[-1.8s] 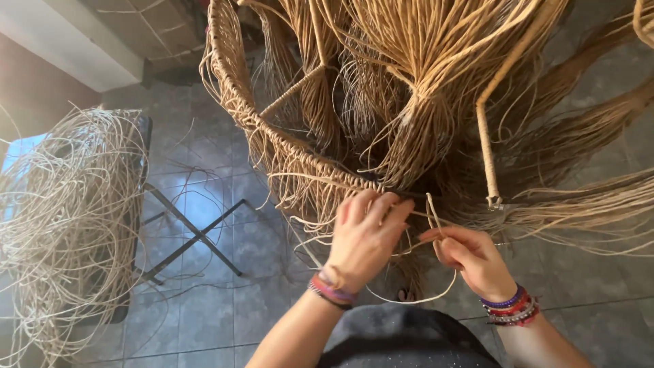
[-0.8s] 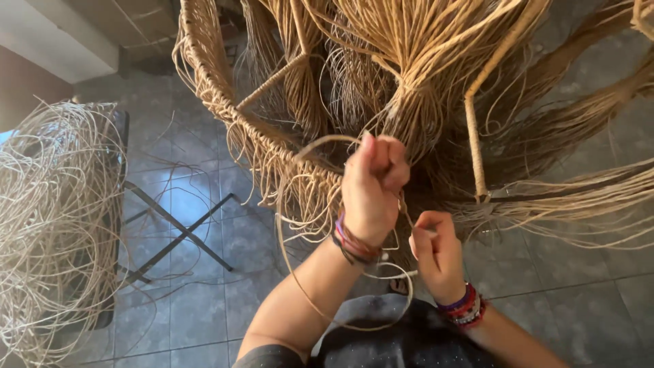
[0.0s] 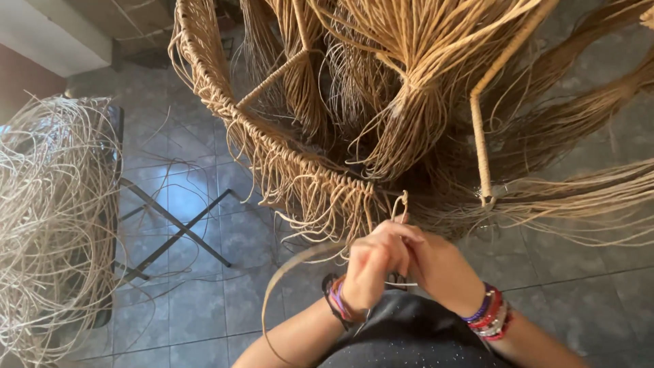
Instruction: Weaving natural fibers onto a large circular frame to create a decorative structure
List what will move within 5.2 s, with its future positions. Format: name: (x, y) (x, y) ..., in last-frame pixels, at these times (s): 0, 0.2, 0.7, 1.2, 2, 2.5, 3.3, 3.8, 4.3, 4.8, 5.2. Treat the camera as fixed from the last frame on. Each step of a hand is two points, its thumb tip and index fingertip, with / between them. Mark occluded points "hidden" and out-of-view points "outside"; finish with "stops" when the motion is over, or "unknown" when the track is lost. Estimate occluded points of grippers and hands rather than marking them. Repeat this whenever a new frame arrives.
long tan fiber strand: (401, 208) (401, 206) (364, 198) hidden hidden hidden hidden hidden hidden hidden hidden
long tan fiber strand: hidden hidden hidden hidden hidden hidden outside outside (8, 195) (2, 203) (17, 202)
left hand: (379, 238)/(396, 272) (354, 210)/(364, 244) (335, 215)/(350, 235) (278, 279)/(307, 258) (8, 309)/(7, 296) outside/(6, 233) outside/(16, 209) outside outside outside/(16, 196) outside
right hand: (406, 255)/(401, 234) (422, 225)/(425, 214) (410, 198)/(420, 190) (315, 285)/(292, 270) (61, 296)/(37, 291) (46, 223)/(24, 212) outside (18, 177)/(37, 192) (7, 163)/(13, 173) outside (28, 199)/(41, 202)

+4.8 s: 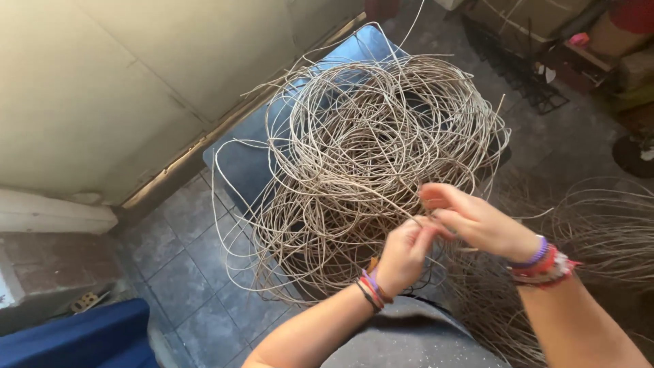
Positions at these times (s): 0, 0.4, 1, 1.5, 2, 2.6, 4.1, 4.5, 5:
long tan fiber strand: (424, 223) (423, 220) (423, 214) (479, 203) (430, 213) (478, 282) outside outside outside
left hand: (436, 226)/(445, 239) (393, 216)/(404, 204) (332, 175)/(346, 172) (341, 179)/(352, 200) (405, 220)/(413, 203) (415, 229)/(428, 244) outside outside outside
right hand: (434, 214)/(419, 197) (431, 227)/(427, 230) (451, 221)/(444, 230) (479, 203)/(463, 204) (435, 220)/(433, 226) (500, 308)/(488, 326) outside outside outside

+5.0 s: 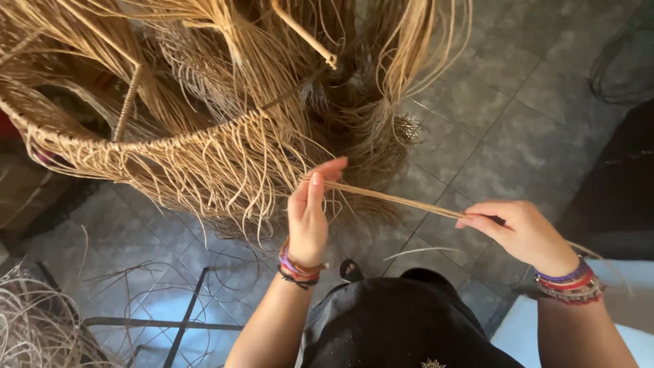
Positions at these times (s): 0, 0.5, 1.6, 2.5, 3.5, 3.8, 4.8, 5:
long tan fiber strand: (419, 204) (411, 177) (346, 158) (310, 165) (332, 121) (289, 63) (308, 100) (307, 102)
left hand: (314, 175)/(330, 162) (395, 191)/(383, 196) (358, 199)/(337, 182) (283, 195)/(283, 189) (284, 147)/(271, 133) (314, 135)/(304, 121) (293, 89)/(278, 86) (284, 98)/(264, 91)
right hand: (467, 219)/(458, 227) (430, 162)/(431, 176) (355, 179)/(348, 180) (345, 143)/(358, 149) (345, 106)/(333, 107) (306, 64)/(291, 56) (325, 119)/(319, 111) (324, 116)/(316, 112)

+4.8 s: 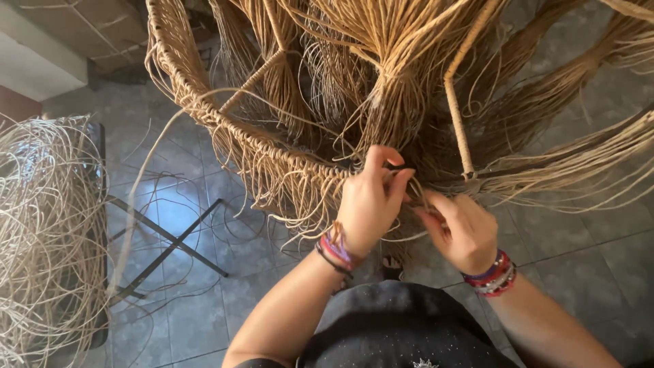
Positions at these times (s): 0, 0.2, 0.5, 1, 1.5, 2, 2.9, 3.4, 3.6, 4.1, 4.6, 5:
long tan fiber strand: (417, 190) (415, 194) (414, 205) (414, 210) (408, 213) (410, 210) (408, 212) (398, 216) (399, 209) (394, 198) (392, 192) (386, 197)
left hand: (411, 176)/(400, 164) (397, 181)/(382, 160) (404, 240)/(400, 233) (368, 216)/(366, 196) (372, 194)/(388, 176) (355, 199)/(369, 184) (353, 210)/(355, 202) (302, 236)/(289, 216) (391, 225)/(399, 195) (343, 137)/(369, 146) (335, 126)/(360, 130) (367, 216)/(374, 242)
right hand: (418, 213)/(419, 202) (420, 212)/(415, 203) (423, 211)/(414, 215) (414, 212)/(403, 211) (411, 217)/(400, 219) (413, 218)/(400, 222) (411, 220)/(399, 220) (408, 222)/(397, 216) (403, 217)/(390, 214) (407, 213)/(400, 206) (408, 217)/(396, 206) (399, 234)/(386, 211)

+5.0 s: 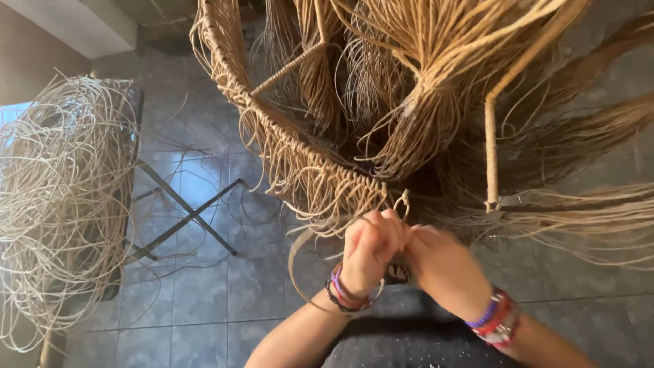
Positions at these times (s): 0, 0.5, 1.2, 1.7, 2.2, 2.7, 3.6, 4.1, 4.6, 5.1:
long tan fiber strand: (402, 206) (385, 202) hidden hidden hidden hidden hidden hidden hidden hidden
long tan fiber strand: hidden hidden hidden hidden hidden (1, 202) outside (1, 186) outside outside
left hand: (379, 223)/(382, 251) (356, 220)/(370, 245) (258, 254)/(275, 248) (45, 334)/(57, 324) outside outside (61, 203)/(69, 198) outside outside outside
right hand: (409, 245)/(400, 219) (415, 200)/(419, 192) (294, 295)/(277, 277) (117, 336)/(88, 322) (13, 261)/outside (8, 201)/(4, 197) outside (35, 181)/(49, 190) (42, 179)/(57, 190) (35, 195)/(51, 194)

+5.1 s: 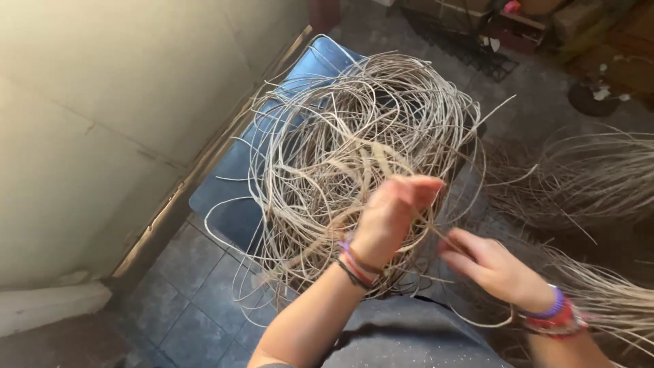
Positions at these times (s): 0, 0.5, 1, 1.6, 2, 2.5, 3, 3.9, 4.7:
long tan fiber strand: (437, 233) (438, 229) (448, 258) (529, 360) outside outside outside outside outside
left hand: (398, 181)/(432, 189) (423, 200)/(436, 220) (437, 236)/(455, 237) (494, 292)/(504, 301) outside outside outside outside outside
right hand: (445, 254)/(445, 254) (447, 252)/(434, 255) (451, 269)/(445, 289) (539, 364)/(509, 367) outside outside outside outside outside

